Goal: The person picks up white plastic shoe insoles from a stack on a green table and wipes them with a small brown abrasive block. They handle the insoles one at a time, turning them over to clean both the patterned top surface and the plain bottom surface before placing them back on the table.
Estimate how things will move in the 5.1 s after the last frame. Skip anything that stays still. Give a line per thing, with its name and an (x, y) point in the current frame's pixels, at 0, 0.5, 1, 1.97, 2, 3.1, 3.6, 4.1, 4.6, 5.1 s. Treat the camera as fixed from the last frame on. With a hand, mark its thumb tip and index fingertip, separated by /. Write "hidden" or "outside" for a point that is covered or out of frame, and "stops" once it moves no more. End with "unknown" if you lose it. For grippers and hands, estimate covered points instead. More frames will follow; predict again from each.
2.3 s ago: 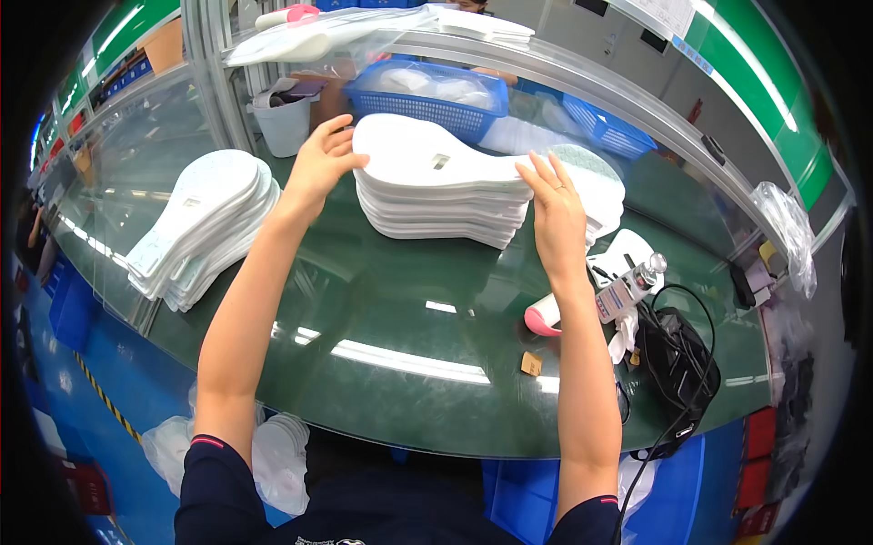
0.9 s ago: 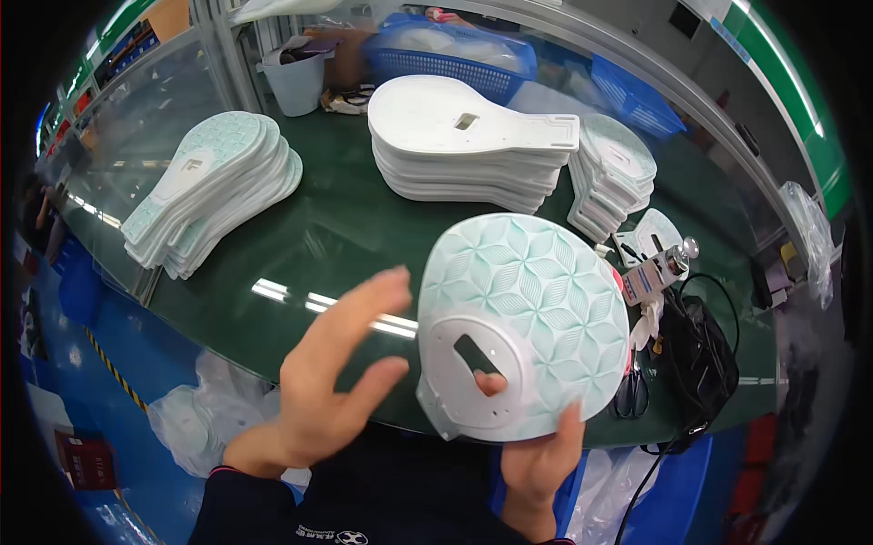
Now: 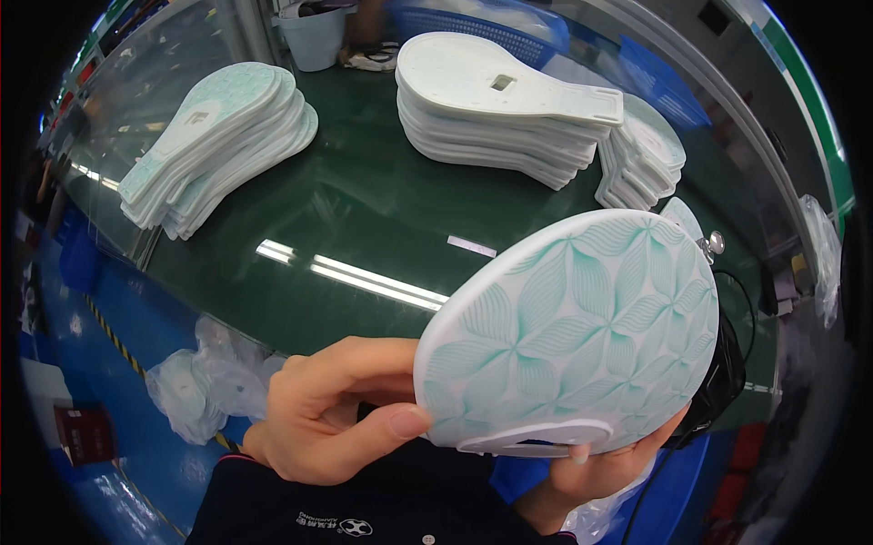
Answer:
white insole with green leaf pattern: (570, 341) (562, 347) (562, 350) (493, 354) (497, 358) (545, 371) (525, 374) (528, 342) (507, 342) (453, 318)
small brown abrasive block: hidden hidden hidden hidden hidden (550, 441) (648, 345) hidden hidden hidden
left hand: (428, 426)/(430, 335) (384, 368)/(442, 355) (387, 418)/(455, 381) (424, 350)/(457, 302) (426, 354)/(460, 306) (459, 410)/(474, 374) (434, 377)/(492, 358) (365, 349)/(469, 325) (306, 340)/(417, 291) (258, 319)/(334, 262)
right hand: (556, 441)/(676, 387) (598, 428)/(670, 387) (643, 429)/(660, 388) (597, 332)/(605, 331) (611, 337)/(619, 334) (502, 415)/(543, 420) (673, 343)/(674, 326) (636, 405)/(590, 352) (657, 409)/(630, 341) (652, 415)/(624, 360)

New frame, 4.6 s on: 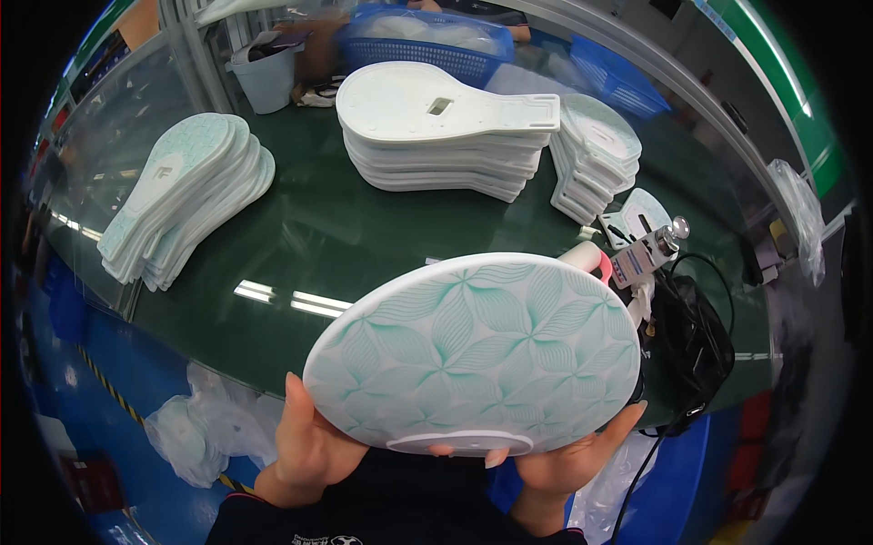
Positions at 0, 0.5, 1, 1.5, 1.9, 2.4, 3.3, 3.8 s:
white insole with green leaf pattern: (473, 358) (447, 344) (441, 335) (552, 288) (567, 255) (442, 292) (535, 314) (572, 308)
left hand: (270, 375)/(364, 323) (230, 359)/(288, 305) (248, 310)/(318, 267) (364, 491)/(462, 421) (395, 462)/(390, 299) (269, 305)/(377, 259) (429, 493)/(435, 354) (445, 543)/(461, 421)
right hand: (634, 407)/(594, 344) (628, 413)/(578, 366) (576, 413)/(498, 350) (704, 250)/(636, 184) (711, 247)/(645, 175) (540, 364)/(584, 297) (695, 347)/(618, 257) (742, 271)/(648, 170)

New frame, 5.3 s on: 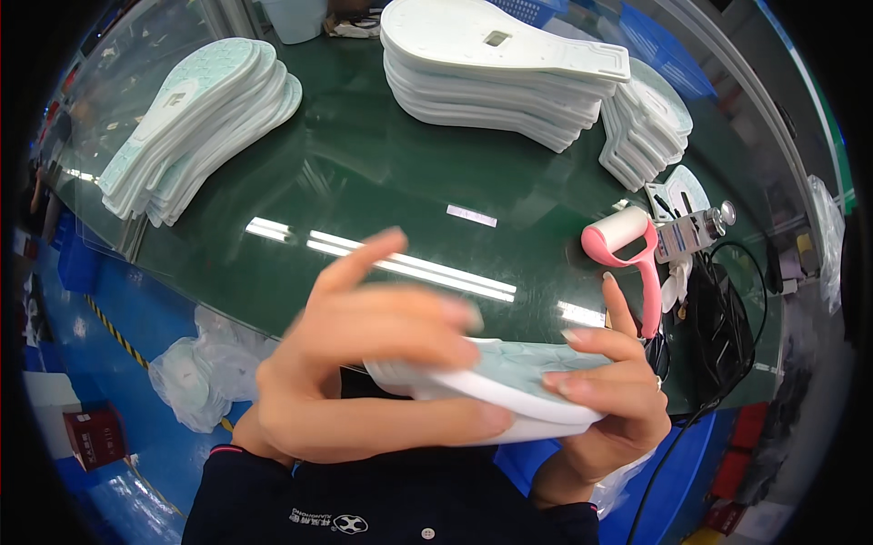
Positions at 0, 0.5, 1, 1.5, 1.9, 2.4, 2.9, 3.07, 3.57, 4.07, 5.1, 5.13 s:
white insole with green leaf pattern: (525, 388) (505, 381) (535, 357) (532, 308) (586, 362) (500, 339) (526, 350) (540, 360) (583, 344) (420, 227) (489, 34) (490, 34)
left hand: (456, 426)/(457, 383) (446, 450)/(455, 337) (470, 441)/(472, 330) (423, 373)/(380, 324) (438, 426)/(419, 364) (427, 357)/(425, 313) (447, 368)/(429, 347) (467, 413)/(481, 379) (516, 424)/(528, 306) (320, 115)/(322, 76) (408, 7)/(379, 7) (413, 4)/(379, 7)
right hand: (536, 409)/(581, 368) (575, 370)/(602, 336) (556, 374)/(584, 334) (559, 395)/(601, 295) (626, 449)/(634, 360) (546, 434)/(626, 323) (571, 386)/(586, 292) (576, 376)/(544, 283) (574, 361)/(510, 287) (525, 403)/(485, 322) (595, 89)/(631, 56) (589, 85)/(629, 55)

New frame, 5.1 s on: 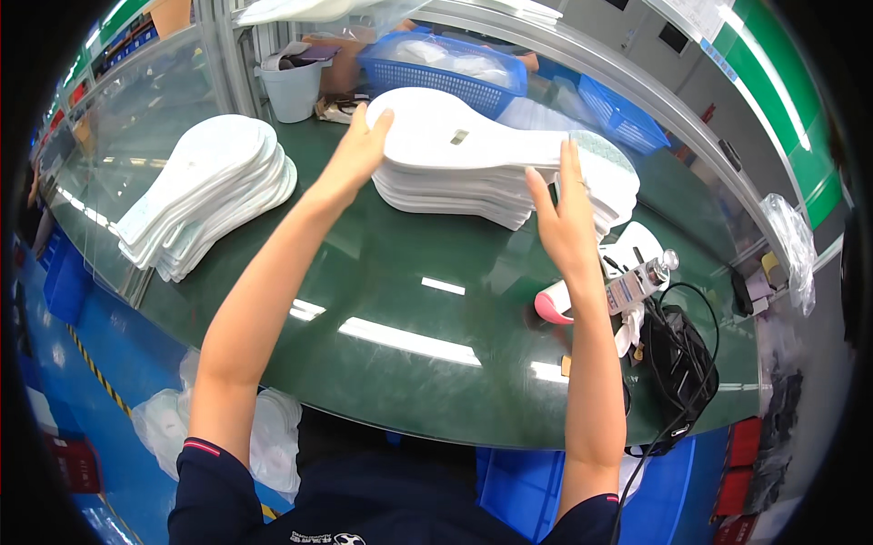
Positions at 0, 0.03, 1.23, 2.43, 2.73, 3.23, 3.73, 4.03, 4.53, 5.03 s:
white insole with green leaf pattern: (191, 163) (191, 163) (191, 126) (489, 360) (483, 350) (489, 358) (461, 340) (460, 327) (454, 335) (450, 344)
left hand: (386, 109)/(362, 102) (390, 107)/(362, 103) (168, 132)/(171, 106) (384, 410)/(382, 358) (373, 410)/(372, 368) (364, 413)/(359, 381) (322, 390)/(314, 358) (300, 374)/(298, 337) (320, 382)/(332, 326) (353, 419)/(318, 339)
right hand: (534, 179)/(567, 142) (529, 176)/(565, 141) (454, 385)/(454, 336) (631, 387)/(578, 337) (628, 390)/(580, 343) (613, 400)/(605, 353) (607, 393)/(580, 342) (618, 391)/(576, 336) (590, 399)/(538, 339) (527, 407)/(532, 348)

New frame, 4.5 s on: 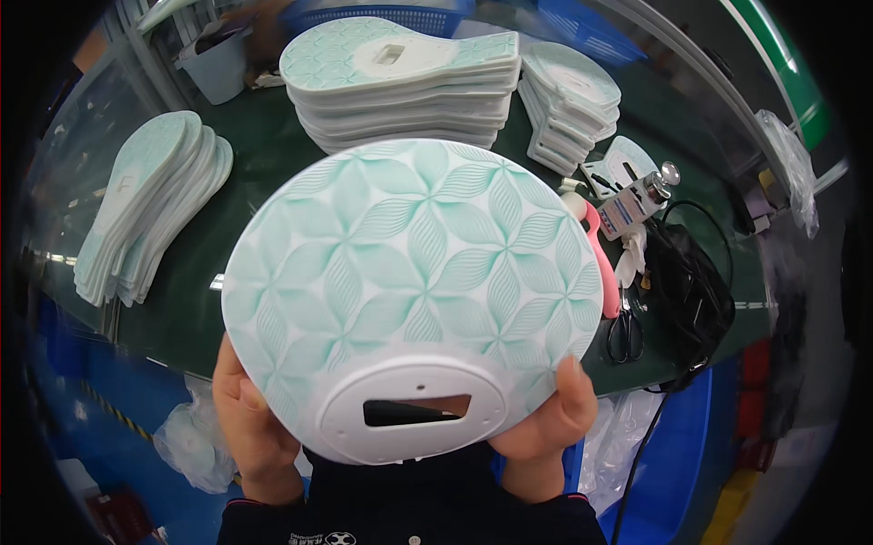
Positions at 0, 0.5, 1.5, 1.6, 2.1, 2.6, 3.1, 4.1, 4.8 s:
white insole with green leaf pattern: (409, 302) (402, 319) (368, 433) (387, 429) (340, 418) (343, 410) (385, 411) (397, 418) (385, 402)
small brown abrasive block: (571, 307) (571, 307) (571, 307) (571, 307) (575, 304) (586, 316) (498, 454) (491, 464) (486, 461)
left hand: (254, 395)/(272, 316) (307, 427)/(259, 335) (370, 452)/(370, 386) (374, 440)/(373, 384) (302, 408)/(326, 370) (311, 423)/(325, 377) (340, 440)/(341, 397) (359, 442)/(357, 405) (346, 423)/(354, 388)
right hand: (601, 360)/(525, 290) (512, 402)/(512, 314) (414, 396)/(424, 378) (435, 373)/(444, 354) (572, 310)/(590, 298) (595, 313)/(592, 310) (450, 454)/(498, 426) (413, 446)/(455, 433) (475, 434)/(528, 412)

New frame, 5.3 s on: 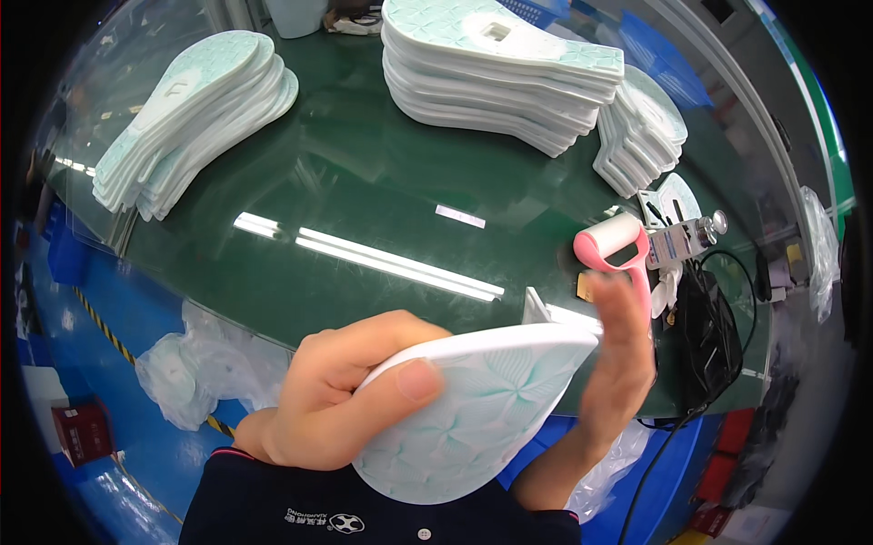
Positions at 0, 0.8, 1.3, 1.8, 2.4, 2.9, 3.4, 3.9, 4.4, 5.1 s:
white insole with green leaf pattern: (467, 409) (548, 329) (494, 322) (598, 272) (603, 213) (469, 268) (481, 301) (574, 277) (609, 276) (495, 299)
left hand: (412, 367)/(463, 351) (400, 423)/(401, 310) (313, 294)/(395, 217) (417, 502)/(491, 404) (475, 475)/(416, 245) (207, 295)/(377, 216) (214, 300)/(361, 222) (413, 403)/(418, 262) (465, 505)/(495, 387) (432, 370)/(415, 318)
right hand: (616, 333)/(626, 285) (662, 375)/(652, 330) (660, 384)/(610, 312) (769, 256)/(659, 162) (551, 343)/(577, 238) (626, 371)/(632, 297) (594, 401)/(525, 323) (709, 313)/(626, 225) (774, 247)/(668, 140) (573, 361)/(576, 265)

